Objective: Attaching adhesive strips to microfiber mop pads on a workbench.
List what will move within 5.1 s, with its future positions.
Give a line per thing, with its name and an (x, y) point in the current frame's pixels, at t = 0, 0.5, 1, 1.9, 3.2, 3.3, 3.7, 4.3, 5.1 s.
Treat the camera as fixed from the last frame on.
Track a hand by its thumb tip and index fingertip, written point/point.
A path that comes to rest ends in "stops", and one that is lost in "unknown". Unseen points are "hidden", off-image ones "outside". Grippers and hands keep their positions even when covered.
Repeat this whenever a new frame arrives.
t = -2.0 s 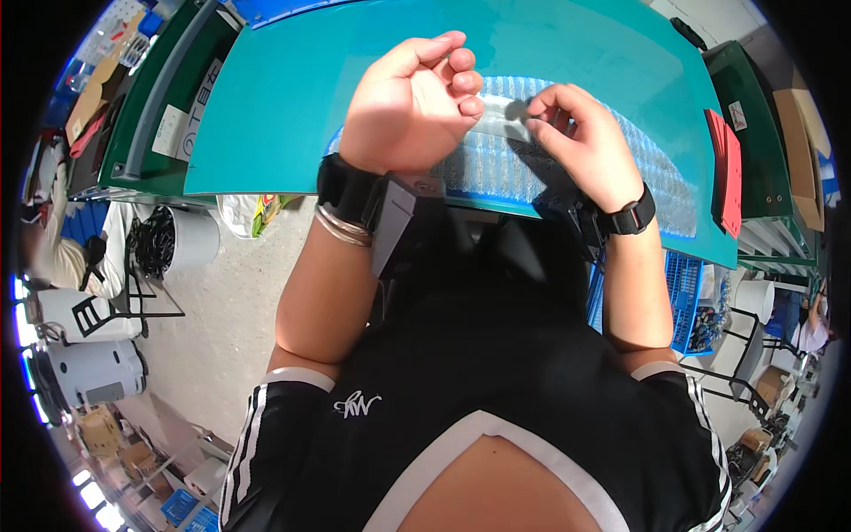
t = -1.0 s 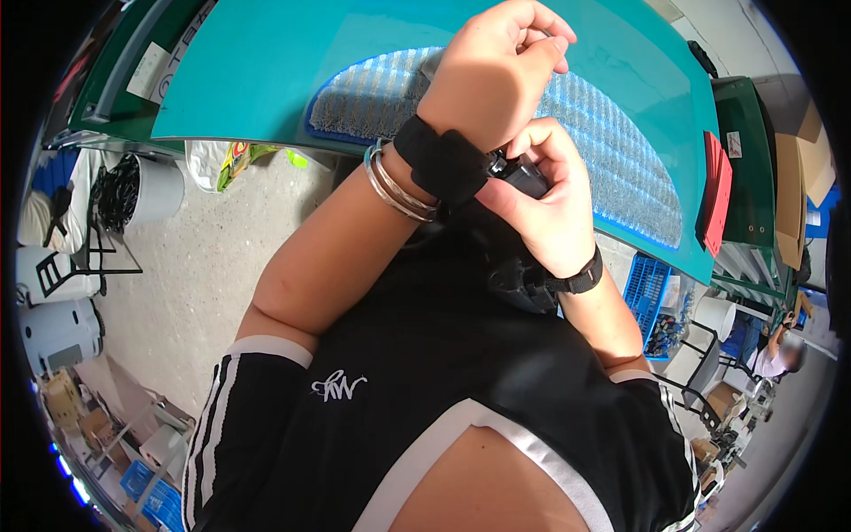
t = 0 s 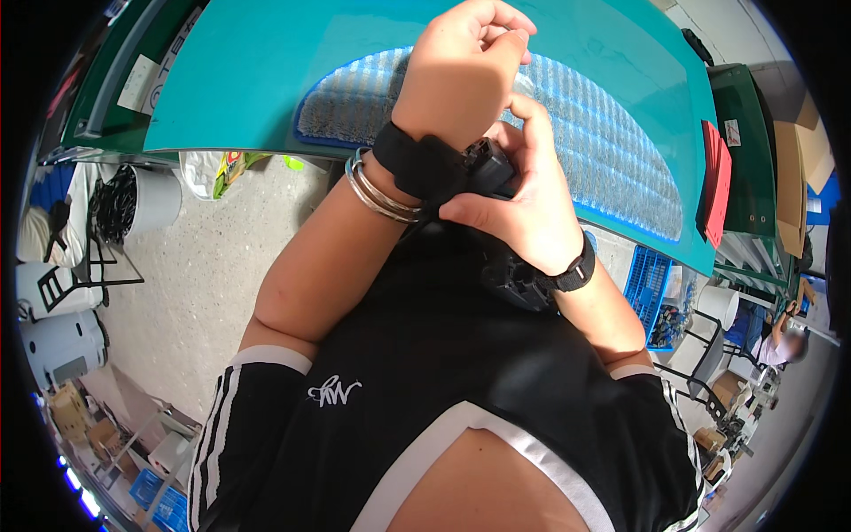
left hand: (518, 42)/(529, 38) (532, 68)/(543, 65) (532, 37)/(540, 27) (495, 15)/(508, 15) (585, 60)/(586, 57) (578, 62)/(580, 62) (564, 68)/(560, 74) (554, 43)/(551, 48) (527, 31)/(534, 29)
right hand: (435, 210)/(483, 98) (441, 197)/(489, 85) (438, 214)/(505, 68) (416, 222)/(499, 67) (527, 163)/(586, 119) (522, 163)/(581, 118) (528, 147)/(576, 124) (512, 150)/(566, 124) (492, 196)/(541, 145)

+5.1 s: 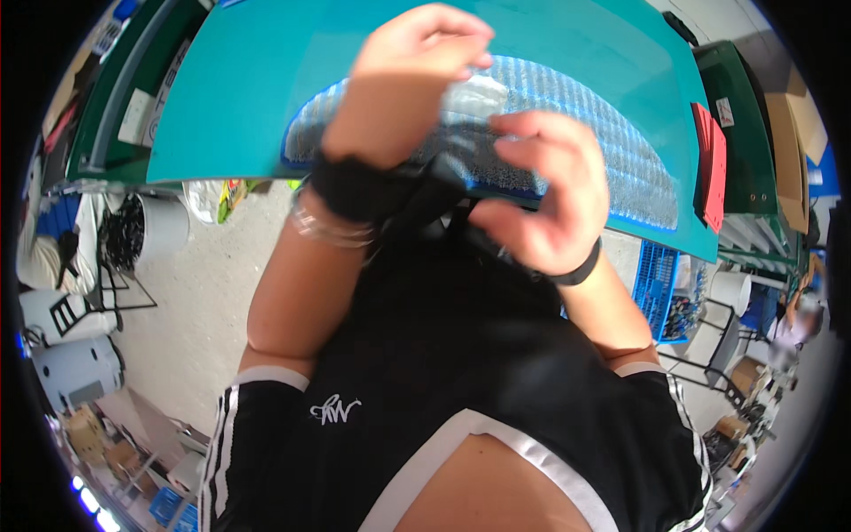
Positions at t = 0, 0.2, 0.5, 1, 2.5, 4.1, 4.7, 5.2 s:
translucent adhesive strip: (468, 96) (468, 96) (455, 85) (433, 88) (494, 92) (585, 107) (592, 120) (633, 132)
left hand: (478, 34)/(488, 30) (402, 76)/(410, 71) (405, 110)/(398, 84) (413, 101)/(405, 80) (441, 88)/(430, 87) (565, 100)/(519, 85) (558, 118)/(529, 101) (591, 122)/(571, 108)
right hand: (460, 204)/(498, 148) (535, 107)/(542, 88) (511, 99)/(518, 85) (460, 95)/(459, 86) (533, 102)/(540, 88) (598, 110)/(602, 111) (610, 130)/(605, 124) (642, 132)/(641, 133)

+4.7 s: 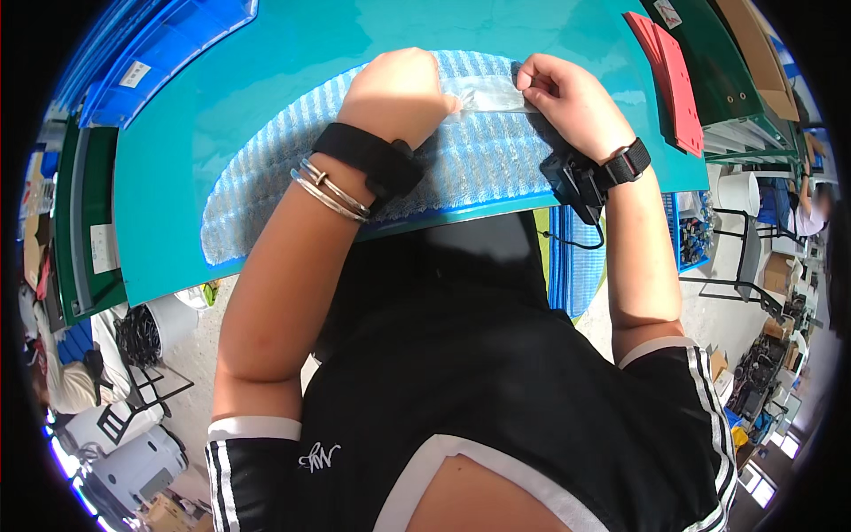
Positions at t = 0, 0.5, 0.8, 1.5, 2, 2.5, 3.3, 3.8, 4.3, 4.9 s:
translucent adhesive strip: (485, 94) (530, 89) (533, 95) (574, 91) (559, 98) (520, 75) (482, 59) (474, 69) (431, 64) (423, 66)
left hand: (457, 103)/(417, 100) (496, 92)/(463, 88) (504, 103)/(480, 91) (546, 96)/(518, 86) (534, 107)/(510, 93) (496, 79)/(460, 74) (453, 62)/(416, 62) (445, 82)/(411, 73) (396, 71)/(357, 70) (396, 85)/(362, 78)
right hand: (528, 89)/(521, 83) (567, 77)/(567, 78) (573, 94)/(571, 87) (605, 86)/(604, 80) (590, 102)/(591, 99) (559, 65)/(556, 61) (537, 48)/(527, 45) (517, 62)/(510, 59) (487, 46)/(479, 38) (468, 59)/(464, 55)

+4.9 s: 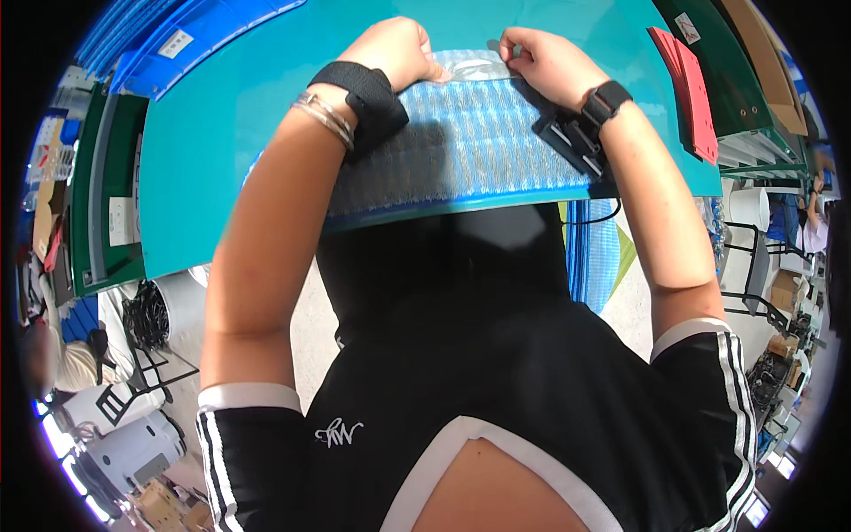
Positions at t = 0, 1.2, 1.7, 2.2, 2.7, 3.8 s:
translucent adhesive strip: (471, 65) (443, 64) (409, 82) (416, 76) (386, 81) (367, 86)
blue-gray striped microfiber mop pad: (432, 136) (432, 136) (444, 146) (410, 145) stops
left hand: (446, 80)/(414, 70) (421, 78)/(383, 72) (389, 88)/(349, 91) (389, 95)/(354, 97) (357, 97)/(318, 104) (344, 108)/(303, 119)
right hand: (511, 62)/(507, 58) (484, 52)/(473, 47) (457, 63)/(457, 59) (459, 63)/(458, 61) (458, 36)/(468, 44) (679, 40)/(678, 49)

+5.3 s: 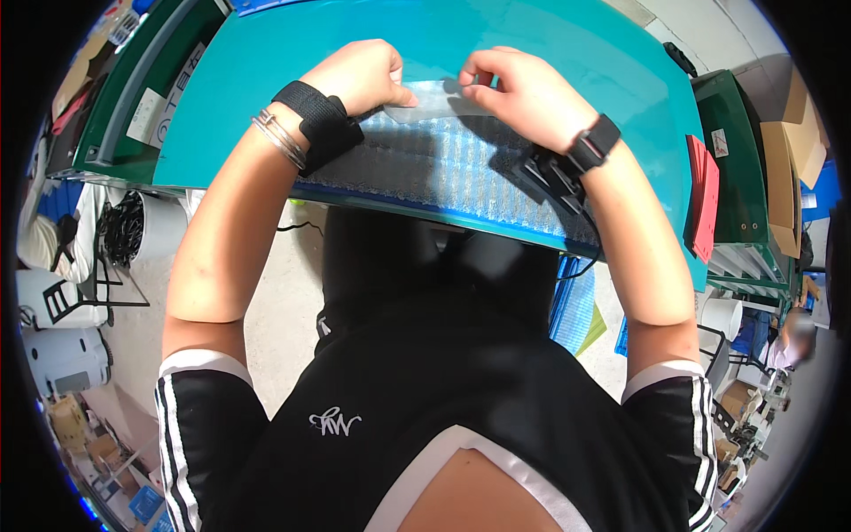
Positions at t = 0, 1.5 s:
translucent adhesive strip: (432, 101) (403, 109)
left hand: (412, 100)/(375, 90) (392, 106)/(355, 106)
right hand: (471, 88)/(471, 85) (447, 101)/(443, 98)

